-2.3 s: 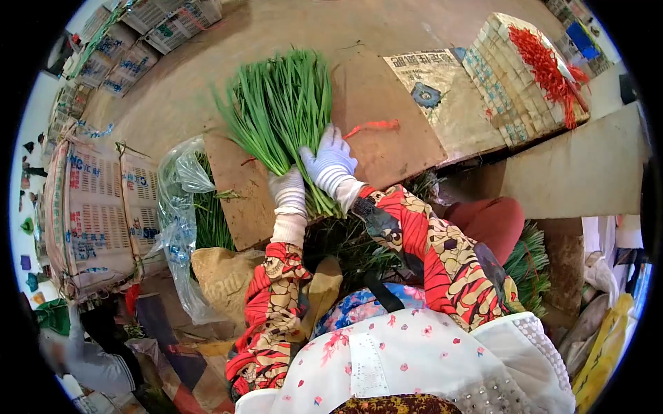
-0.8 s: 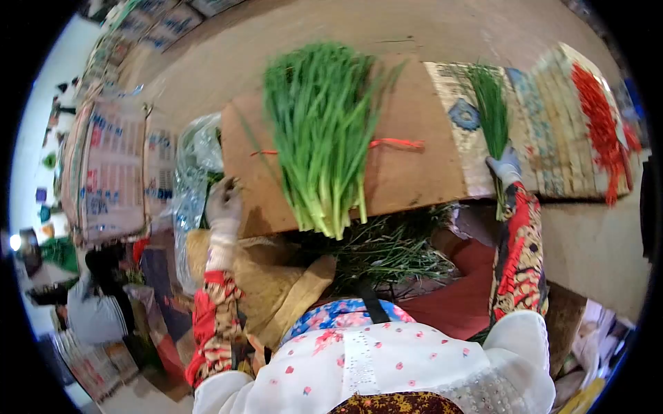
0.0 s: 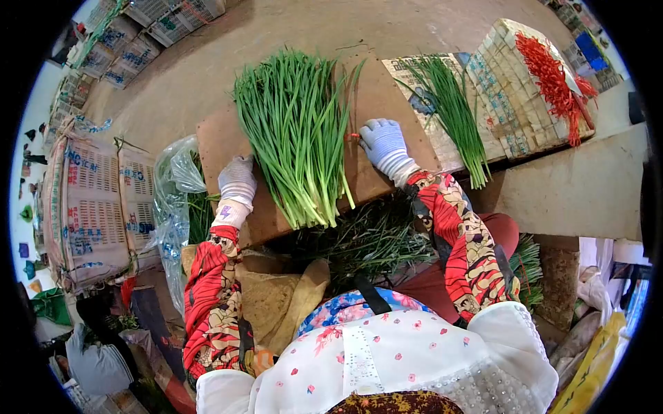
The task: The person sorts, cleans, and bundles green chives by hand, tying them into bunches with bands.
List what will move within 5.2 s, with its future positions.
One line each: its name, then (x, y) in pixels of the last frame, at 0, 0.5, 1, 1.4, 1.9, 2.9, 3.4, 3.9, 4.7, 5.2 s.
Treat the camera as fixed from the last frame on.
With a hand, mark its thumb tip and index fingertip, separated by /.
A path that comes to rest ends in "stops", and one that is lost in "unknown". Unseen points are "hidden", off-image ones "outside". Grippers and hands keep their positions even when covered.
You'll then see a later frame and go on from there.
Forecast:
large bundle of green chives: (295, 135) (295, 135) (295, 135) (295, 135) (295, 135) (299, 119) (303, 119) (298, 120) (292, 120) (282, 123)
red tie band: (353, 137) (353, 143) (358, 142) (345, 143) (350, 154) (344, 123) (341, 133) (327, 137) (325, 130) (332, 139)
left hand: (244, 173)/(250, 161) (233, 177)/(232, 177) (241, 169)/(238, 163) (234, 192)/(247, 172) (248, 168)/(253, 171) (333, 157)/(336, 153) (329, 139)/(329, 136) (337, 143)/(323, 129) (322, 145)/(319, 133) (322, 147)/(317, 138)
right hand: (363, 141)/(364, 133) (367, 149)/(371, 147) (369, 151)/(373, 146) (358, 155)/(351, 144) (351, 168)/(342, 149) (333, 129)/(333, 129) (337, 135)/(338, 133) (332, 147)/(332, 141) (314, 137)/(318, 131) (328, 148)/(333, 145)

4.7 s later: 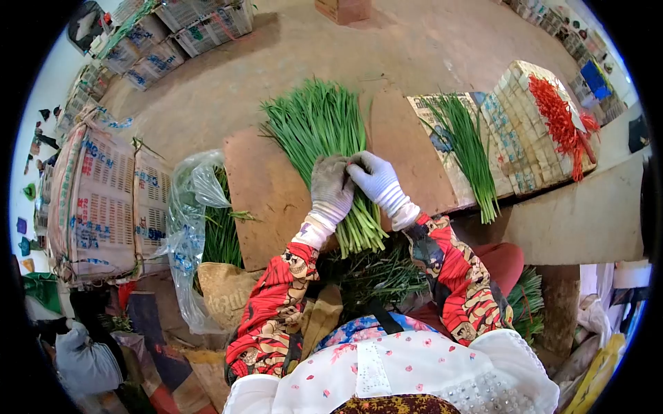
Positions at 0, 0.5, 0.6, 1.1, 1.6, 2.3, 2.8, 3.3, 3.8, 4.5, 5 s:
large bundle of green chives: (327, 150) (323, 151) (323, 153) (320, 153) (326, 155) (326, 156) (319, 152) (325, 156) (321, 153) (321, 152) (310, 17)
red tie band: (351, 161) (349, 172) (355, 179) (347, 179) (350, 181) (346, 178) (343, 178) (345, 176) (347, 173) (328, 186) (295, 163)
left hand: (352, 177)/(350, 165) (352, 179)/(348, 169) (353, 185)/(351, 173) (342, 186)/(342, 180) (344, 187)/(341, 187) (343, 183)/(342, 178) (341, 182)/(340, 176) (346, 185)/(343, 183) (345, 183)/(344, 172) (304, 178)/(313, 180) (267, 160)/(289, 162)
right hand: (347, 169)/(349, 162) (358, 180)/(363, 177) (360, 176)/(365, 174) (328, 119)/(325, 113) (314, 108)/(312, 104) (286, 133)/(285, 129) (355, 52)/(359, 45) (285, 141)/(279, 133) (259, 49)/(262, 42) (338, 170)/(338, 175) (318, 163)/(348, 85)

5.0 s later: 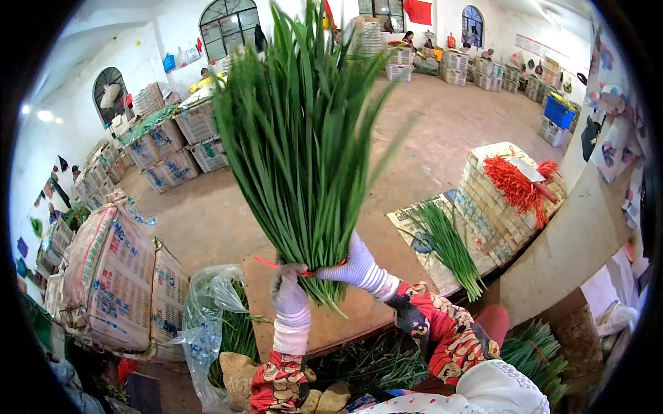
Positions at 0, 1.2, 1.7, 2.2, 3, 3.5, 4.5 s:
large bundle of green chives: (306, 171) (390, 218) (356, 281) (347, 278) (363, 286) (373, 274) (460, 273)
red tie band: (302, 272) (316, 279) (323, 292) (328, 295) (337, 301) (349, 305) (431, 286)
left hand: (285, 270)/(298, 272) (311, 282)/(316, 280) (324, 289)/(327, 292) (341, 302)/(338, 290) (335, 311)/(328, 275) (334, 302)/(332, 287) (287, 332)/(280, 299)
right hand: (317, 271)/(332, 221) (337, 280)/(321, 269) (481, 236)/(474, 232) (346, 292)/(342, 288) (354, 312)/(350, 317) (328, 267)/(329, 265) (428, 294)/(433, 257)

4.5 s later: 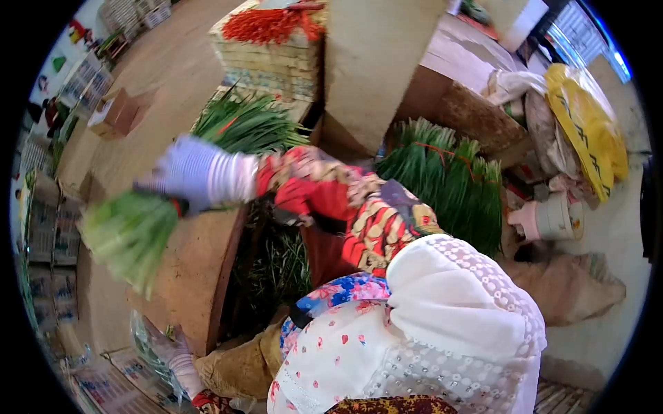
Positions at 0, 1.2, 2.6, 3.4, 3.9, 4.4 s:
large bundle of green chives: (197, 166) (413, 172) hidden hidden hidden hidden
pile of chive scraps: (278, 267) (278, 267) (277, 256) (275, 286) (274, 302) (244, 336)
left hand: (176, 328)/(142, 313) (182, 300)/(168, 286) (267, 299)/(263, 296) (269, 308)/(273, 311) (252, 307)/(255, 311) (220, 370)/(221, 371)
right hand: (185, 214)/(147, 186) (416, 131)/(419, 131) (276, 212)/(290, 215) (312, 266)/(318, 257) (276, 266)/(276, 256) (254, 327)/(250, 323)

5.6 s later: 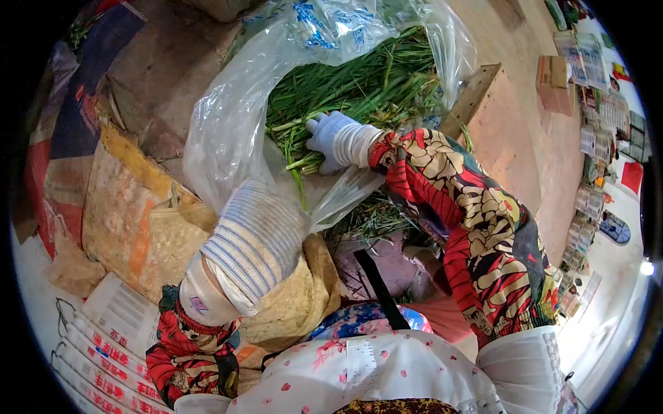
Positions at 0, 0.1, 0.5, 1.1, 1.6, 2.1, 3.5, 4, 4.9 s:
handful of untrimmed chives: (347, 114) (347, 114) (339, 106) (349, 122) (336, 117) (355, 125) (352, 124) (465, 54) (499, 283)
clear plastic bag of chives: (326, 93) (327, 93) (328, 93) (331, 94) (332, 93) (339, 94) (334, 87) (314, 69) (352, 68)
left hand: (286, 228)/(285, 220) (285, 226)/(284, 219) (286, 229)/(288, 219) (297, 229)/(292, 219) (300, 231)/(297, 226) (305, 240)/(302, 232) (301, 234)/(297, 225) (354, 223)/(356, 204) (467, 279)/(469, 290)
right hand: (325, 169)/(315, 143) (328, 169)/(313, 144) (317, 152)/(306, 131) (337, 170)/(317, 146) (328, 165)/(307, 143) (355, 183)/(325, 159) (370, 185)/(343, 160) (528, 37)/outside (440, 347)/(450, 337)

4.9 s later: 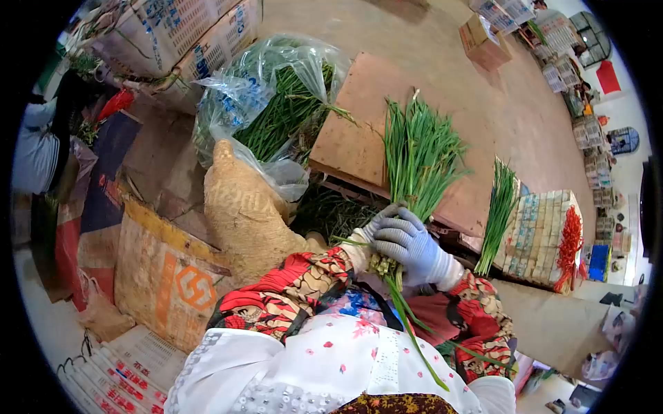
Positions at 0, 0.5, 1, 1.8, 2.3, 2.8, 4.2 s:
handful of untrimmed chives: (414, 181) (448, 164) (528, 105) (499, 144) (504, 145) (509, 142) (501, 153)
left hand: (395, 201)/(400, 208) (432, 209)/(438, 191) (510, 142)/(479, 67) (451, 51)/(451, 33) (318, 137)/(320, 131) (323, 235)/(324, 232) (511, 130)/(519, 127)
right hand: (393, 271)/(382, 244) (480, 180)/(453, 153) (485, 136)/(491, 118) (554, 127)/(547, 110) (557, 128)/(557, 109) (534, 130)/(536, 112) (528, 123)/(516, 84)

